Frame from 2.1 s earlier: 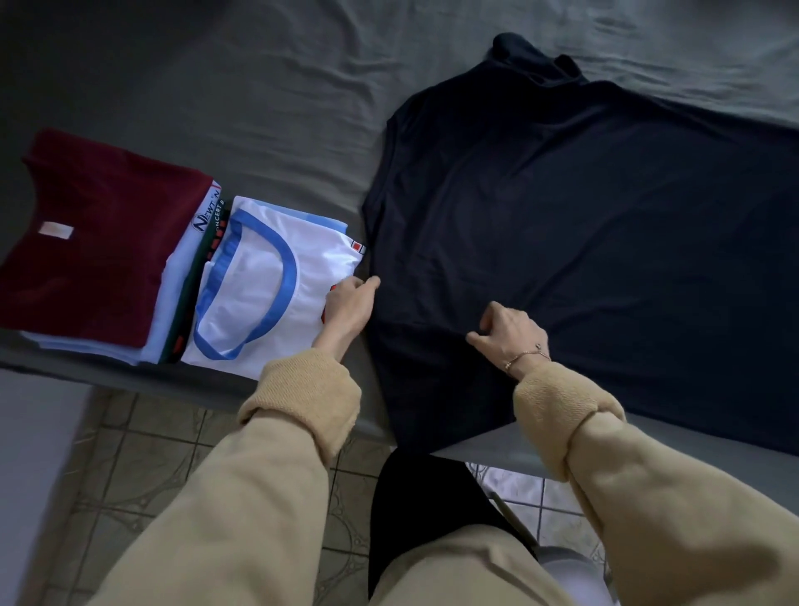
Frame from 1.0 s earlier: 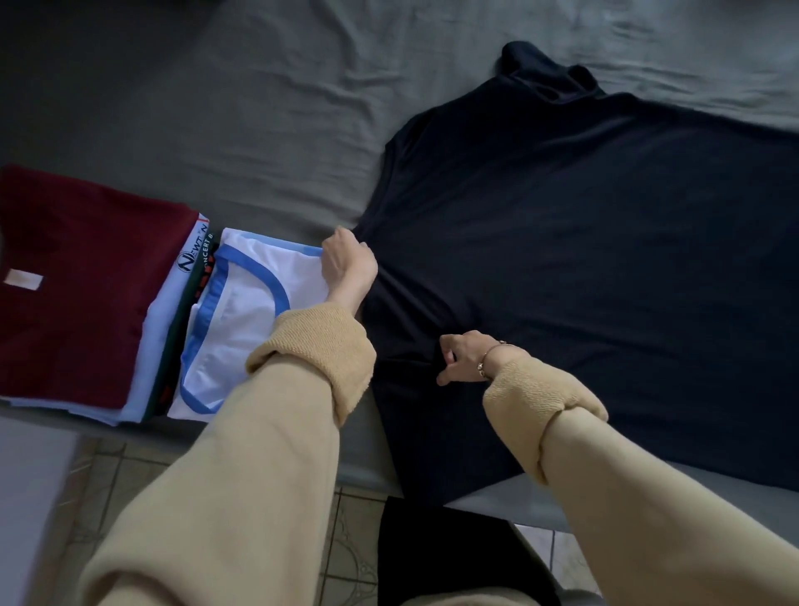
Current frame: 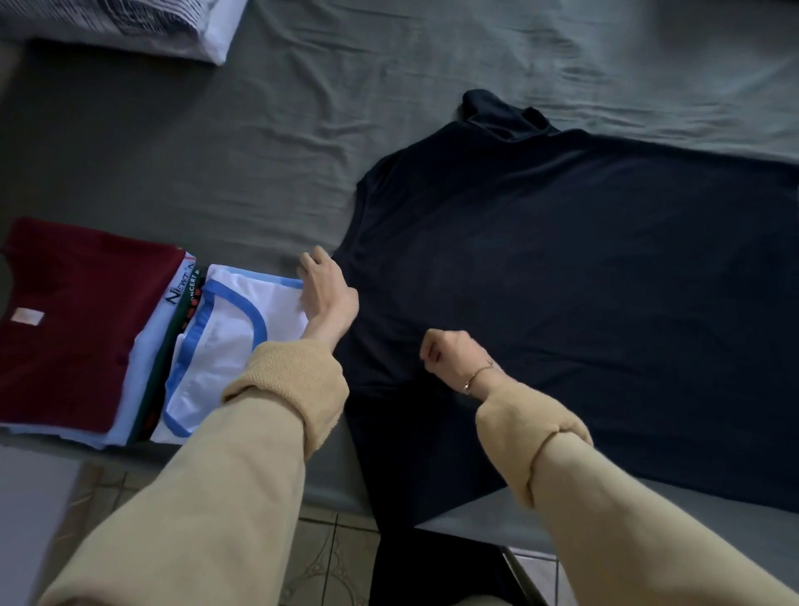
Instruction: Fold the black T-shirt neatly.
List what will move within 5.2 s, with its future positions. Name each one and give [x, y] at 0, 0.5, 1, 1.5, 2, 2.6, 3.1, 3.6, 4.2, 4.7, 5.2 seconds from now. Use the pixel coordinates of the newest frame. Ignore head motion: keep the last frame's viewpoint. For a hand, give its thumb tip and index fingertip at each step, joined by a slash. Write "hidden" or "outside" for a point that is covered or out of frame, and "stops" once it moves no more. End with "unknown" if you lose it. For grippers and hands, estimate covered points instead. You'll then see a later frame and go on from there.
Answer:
black T-shirt: [572, 306] [572, 306] [540, 283] [552, 272] [549, 267] [534, 254] [533, 248] [531, 250] [532, 262] [524, 264] [525, 265]
left hand: [334, 291]/[325, 258] [399, 157]/[388, 141] [438, 144]/[437, 155] [433, 132]/[431, 157] [438, 117]/[435, 155] [422, 93]/[419, 81] [425, 111]/[420, 97] [417, 110]/[417, 98] stops
right hand: [432, 355]/[423, 354] [500, 181]/[492, 170] [484, 112]/[492, 112] [501, 66]/[511, 66] [519, 50]/[513, 41] [501, 46]/[503, 43] [482, 63]/[479, 49] [477, 46]/[484, 50] [515, 104]/[521, 93] [536, 109]/[537, 94] [535, 112]/[533, 105]

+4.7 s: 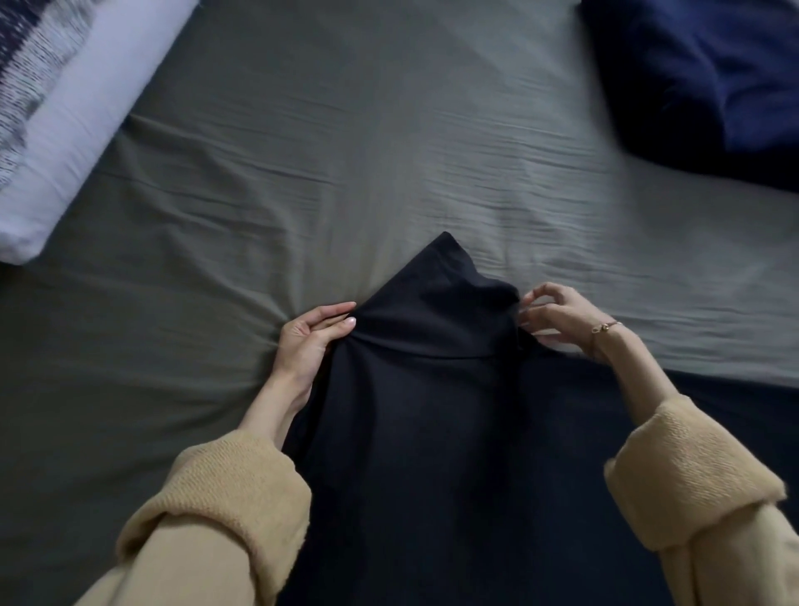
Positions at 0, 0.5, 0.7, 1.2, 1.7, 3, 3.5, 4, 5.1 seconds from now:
black T-shirt: [518, 525] [522, 521] [520, 523] [515, 531] [487, 568] outside outside outside outside
left hand: [354, 322]/[356, 303] [355, 322]/[357, 303] [354, 322]/[356, 303] [329, 334]/[330, 319] [300, 428]/[267, 443] outside outside outside outside
right hand: [521, 319]/[521, 304] [518, 319]/[515, 310] [512, 315]/[513, 311] [456, 304]/[442, 287] [356, 311]/[352, 308] outside outside outside outside

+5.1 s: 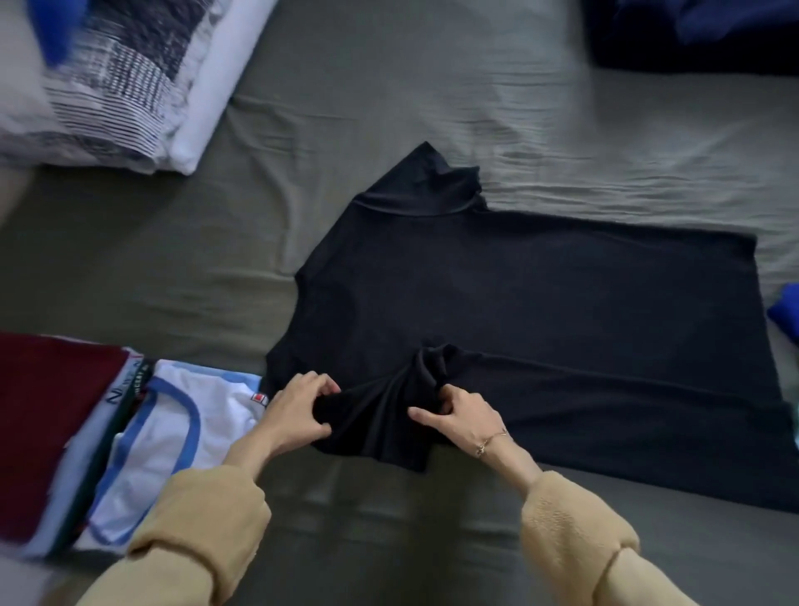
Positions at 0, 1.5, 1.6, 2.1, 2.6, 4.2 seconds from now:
black T-shirt: [524, 340] [505, 333] [510, 330] [497, 337] [505, 336] [521, 353]
left hand: [328, 428]/[338, 394] [306, 349]/[304, 352] [300, 350]/[302, 349] [313, 345]/[302, 347] [312, 347]/[298, 348] [391, 431]/[418, 367]
right hand: [409, 409]/[433, 406] [379, 276]/[388, 269] [383, 271]/[395, 266] [330, 333]/[367, 338] [411, 357]/[404, 328] [601, 460]/[578, 390]

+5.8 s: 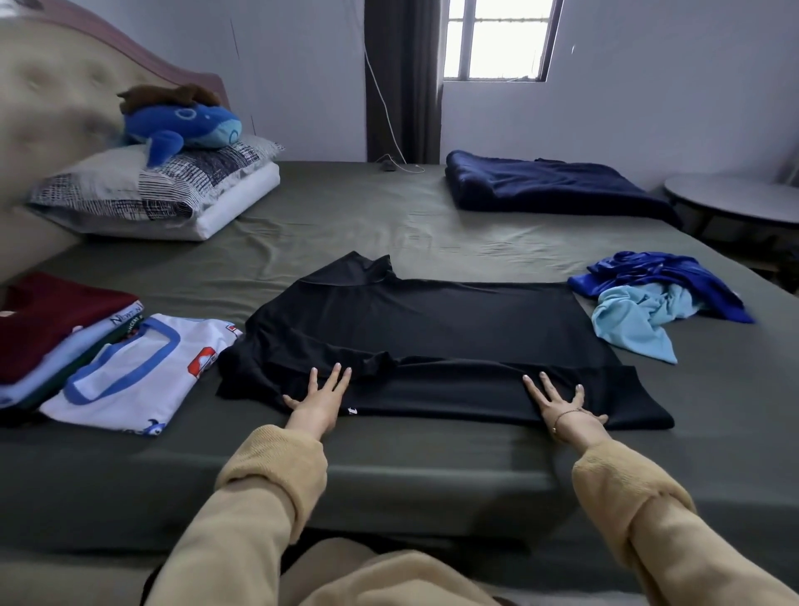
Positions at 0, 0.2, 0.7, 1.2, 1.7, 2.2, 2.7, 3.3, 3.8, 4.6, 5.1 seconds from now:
black T-shirt: [437, 347] [443, 354] [439, 355] [441, 359] [441, 369] [442, 369] [434, 376] [433, 379] [441, 375] [409, 379] [421, 358]
left hand: [312, 415]/[348, 368] [315, 420]/[349, 372] [331, 403]/[340, 376] [384, 332]/[386, 328] [399, 300]/[414, 284] [395, 297]/[399, 296] [379, 321]/[404, 303] [372, 348]/[391, 347] [353, 337]/[369, 337] [273, 361]/[275, 356] [260, 328]/[266, 358]

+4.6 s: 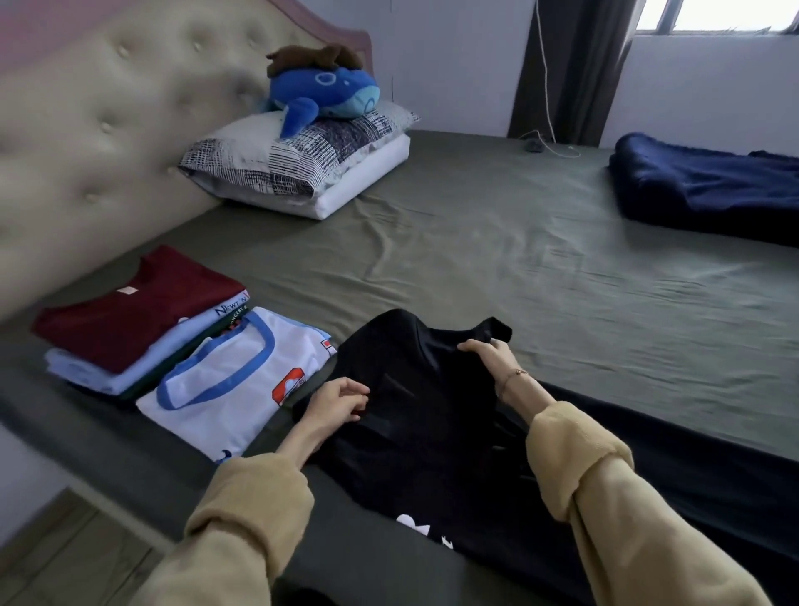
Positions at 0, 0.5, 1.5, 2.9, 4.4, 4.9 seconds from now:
black T-shirt: [524, 472] [548, 453] [537, 473] [561, 473] [562, 481] [538, 471]
left hand: [361, 399]/[364, 392] [353, 359]/[355, 393] [381, 385]/[363, 396] [343, 395]/[344, 395] [539, 479]/[563, 445] [637, 517]/[678, 504]
right hand: [455, 348]/[464, 343] [393, 451]/[391, 434] [425, 423]/[452, 426] [465, 432]/[462, 423] outside outside

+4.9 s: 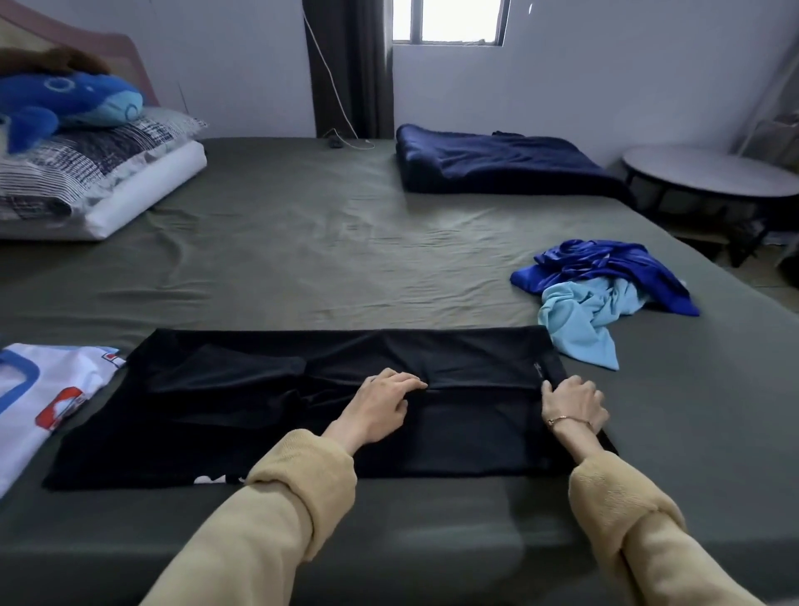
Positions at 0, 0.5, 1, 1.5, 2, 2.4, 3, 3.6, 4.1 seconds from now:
black T-shirt: [343, 400] [324, 401] [270, 405] [249, 384] [237, 404] [247, 409] [284, 399] [312, 400] [267, 414]
left hand: [401, 399]/[427, 379] [368, 380]/[387, 378] [194, 392]/[206, 383] [114, 387]/[153, 398] [122, 403]/[117, 391] [183, 391]/[186, 354] [280, 403]/[281, 372] [274, 394]/[285, 386] [202, 383]/[227, 390]
right hand: [550, 378]/[577, 385] [494, 347]/[509, 345] [276, 359]/[304, 337] [147, 379]/[183, 336] [210, 373]/[208, 363] [327, 366]/[359, 350] [372, 359]/[393, 363] [348, 342]/[361, 341] [205, 392]/[255, 356]

